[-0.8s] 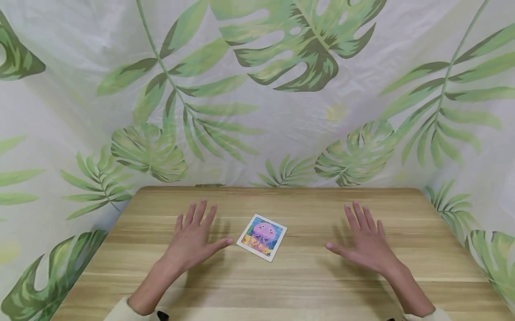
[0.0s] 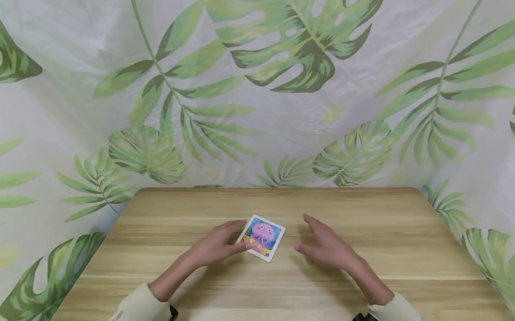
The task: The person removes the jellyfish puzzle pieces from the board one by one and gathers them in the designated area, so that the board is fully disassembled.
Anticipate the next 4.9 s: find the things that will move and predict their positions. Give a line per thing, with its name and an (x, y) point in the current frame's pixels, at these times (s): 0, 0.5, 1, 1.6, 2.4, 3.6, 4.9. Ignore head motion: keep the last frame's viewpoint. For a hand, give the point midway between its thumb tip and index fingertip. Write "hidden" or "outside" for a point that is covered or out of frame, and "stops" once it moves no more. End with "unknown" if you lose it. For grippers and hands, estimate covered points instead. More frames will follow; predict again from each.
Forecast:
white jellyfish puzzle board: (262, 237) (268, 240) (282, 241) stops
light blue corner puzzle piece: (257, 223) (261, 225) (272, 231) stops
pink jellyfish face puzzle piece: (265, 228) (270, 230) (281, 232) (282, 230) (282, 231) (278, 233) (278, 233)
blue and pink corner puzzle piece: (274, 232) (280, 232) (292, 232) (292, 229) (292, 232) hidden hidden
left hand: (240, 231) (248, 236) (262, 242) (259, 236) (261, 236) (256, 243) (256, 250)
right hand: (290, 228) (284, 235) (288, 236) (289, 236) (290, 241) (270, 226) (264, 228)

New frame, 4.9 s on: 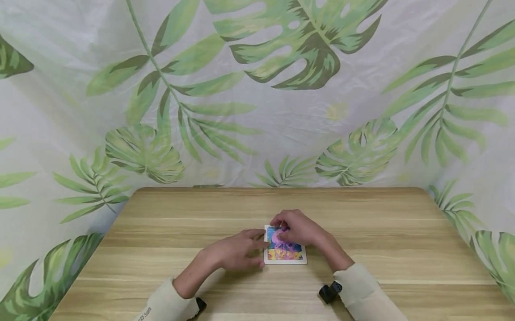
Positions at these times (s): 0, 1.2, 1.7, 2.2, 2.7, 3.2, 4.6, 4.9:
light blue corner puzzle piece: (272, 233) (273, 233) (273, 233) (273, 231) (273, 231) (284, 232) (314, 232) (314, 232)
right hand: (265, 230) (264, 230) (264, 230) (264, 227) (265, 226) (277, 227) (303, 226) (304, 228)

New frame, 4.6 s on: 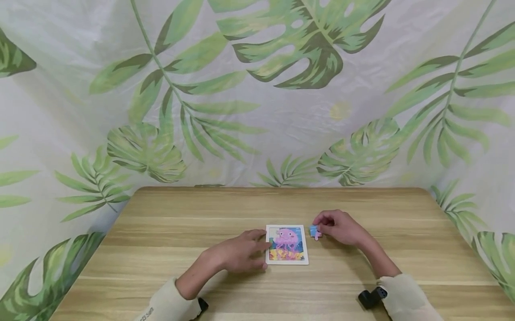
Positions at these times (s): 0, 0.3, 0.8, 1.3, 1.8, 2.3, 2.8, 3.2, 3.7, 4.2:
right hand: (305, 226) (305, 228) (305, 229) (305, 229) (303, 227) (293, 225) (283, 227) (278, 229) (277, 232) (276, 233)

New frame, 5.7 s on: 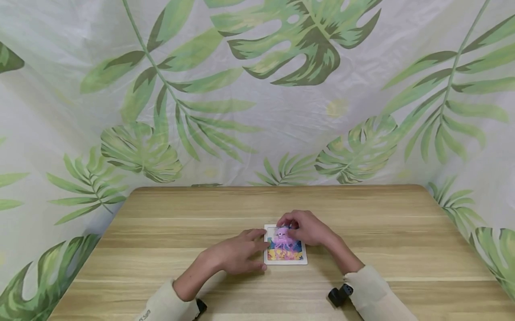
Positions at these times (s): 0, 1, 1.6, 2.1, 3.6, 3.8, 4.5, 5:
pink jellyfish face puzzle piece: (282, 232) (289, 231) (297, 231) (311, 229) (328, 230) stops
right hand: (273, 229) (281, 224) (290, 225) (301, 224) (318, 226) stops

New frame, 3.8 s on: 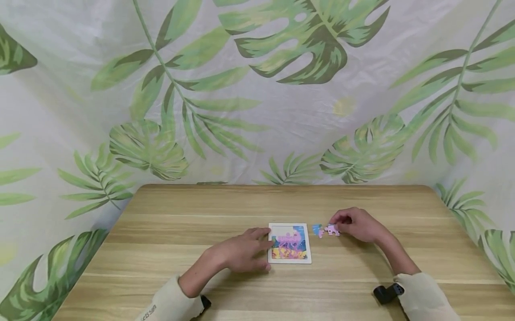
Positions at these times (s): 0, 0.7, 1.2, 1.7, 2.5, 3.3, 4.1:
right hand: (322, 225) (322, 225) (322, 224) (314, 222) (291, 228) stops

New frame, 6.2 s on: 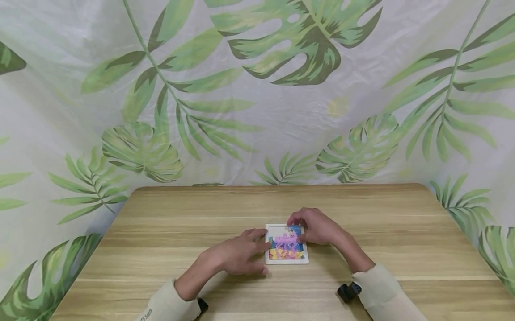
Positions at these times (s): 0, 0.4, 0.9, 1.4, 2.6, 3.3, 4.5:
blue and pink corner puzzle piece: (295, 231) (295, 230) (295, 230) (300, 230) (340, 231) (345, 232) (345, 230)
right hand: (283, 233) (286, 227) (286, 225) (291, 223) (328, 224) stops

